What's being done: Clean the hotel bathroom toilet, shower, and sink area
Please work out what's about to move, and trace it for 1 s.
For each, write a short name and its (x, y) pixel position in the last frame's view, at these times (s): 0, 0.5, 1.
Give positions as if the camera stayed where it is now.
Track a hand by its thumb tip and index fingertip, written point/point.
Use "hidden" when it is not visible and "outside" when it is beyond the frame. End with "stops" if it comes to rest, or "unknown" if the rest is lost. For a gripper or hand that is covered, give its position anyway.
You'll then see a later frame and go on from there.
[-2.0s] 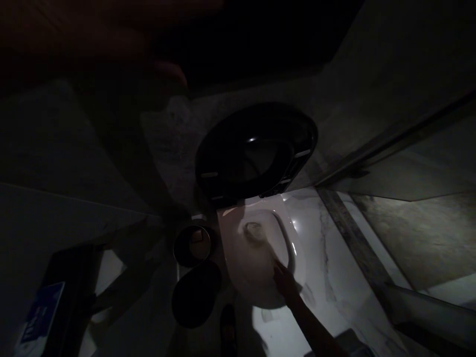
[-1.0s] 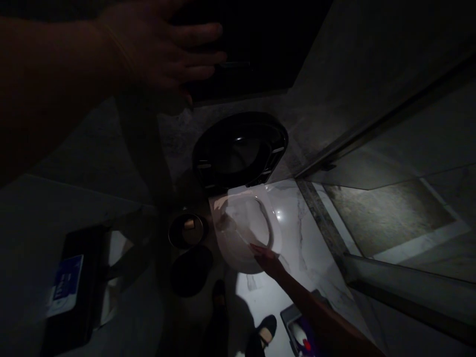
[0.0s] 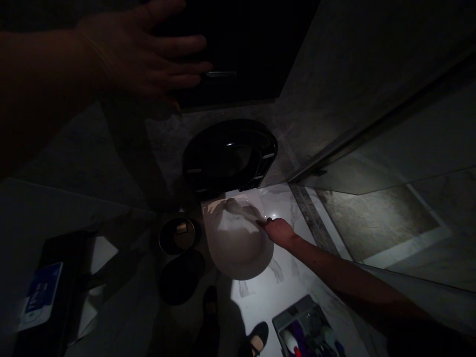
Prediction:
toilet brush: (248, 215) (257, 208) (277, 234)
left hand: (194, 69)/(186, 45) (175, 107)/(199, 94) (170, 98)/(197, 88)
right hand: (267, 227)/(258, 223) (279, 222)/(268, 212) (298, 251)/(287, 241)

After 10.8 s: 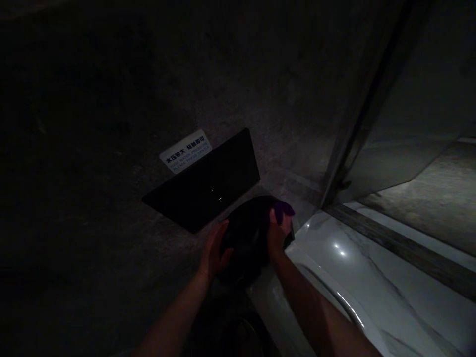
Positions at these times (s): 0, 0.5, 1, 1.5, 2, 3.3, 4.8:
purple cleaning cloth: (282, 211) (281, 212) (259, 239) (237, 267) hidden (278, 236) (288, 219)

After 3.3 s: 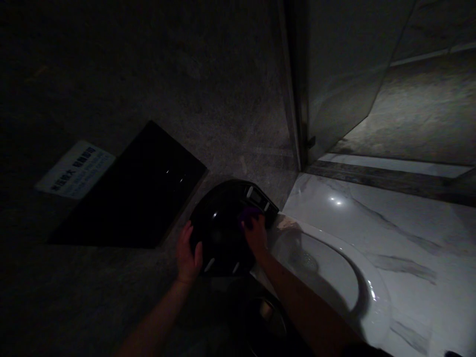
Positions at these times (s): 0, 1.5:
purple cleaning cloth: (250, 216) (257, 196)
right hand: (241, 222)/(242, 215) (257, 203)/(259, 200)

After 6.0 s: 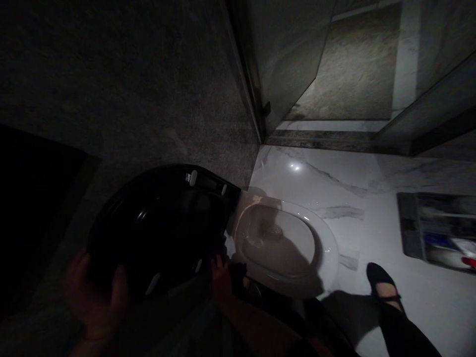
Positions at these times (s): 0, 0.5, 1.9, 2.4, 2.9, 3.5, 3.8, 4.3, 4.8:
purple cleaning cloth: (227, 264) (216, 272) hidden (239, 267) (173, 307) (181, 294) (162, 303) (222, 276) (212, 195)
left hand: (128, 267)/(86, 256) (127, 267)/(85, 257) (126, 268)/(86, 258) (124, 269)/(84, 258) (111, 278)/(77, 263) (117, 275)/(83, 260) (116, 275)/(79, 262) (118, 272)/(80, 260) (117, 270)/(80, 257)
right hand: (219, 271)/(212, 255) (208, 276)/(206, 262) unknown

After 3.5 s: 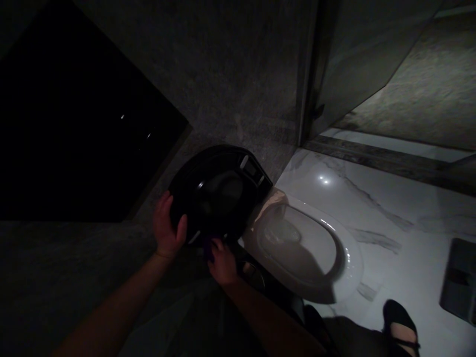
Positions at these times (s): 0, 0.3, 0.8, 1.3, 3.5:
purple cleaning cloth: (212, 251) (199, 252) (246, 250) (255, 179) hidden
right hand: (208, 262)/(204, 243) (200, 263)/(197, 243) (225, 255)/(218, 252) (252, 187)/(254, 170) unknown

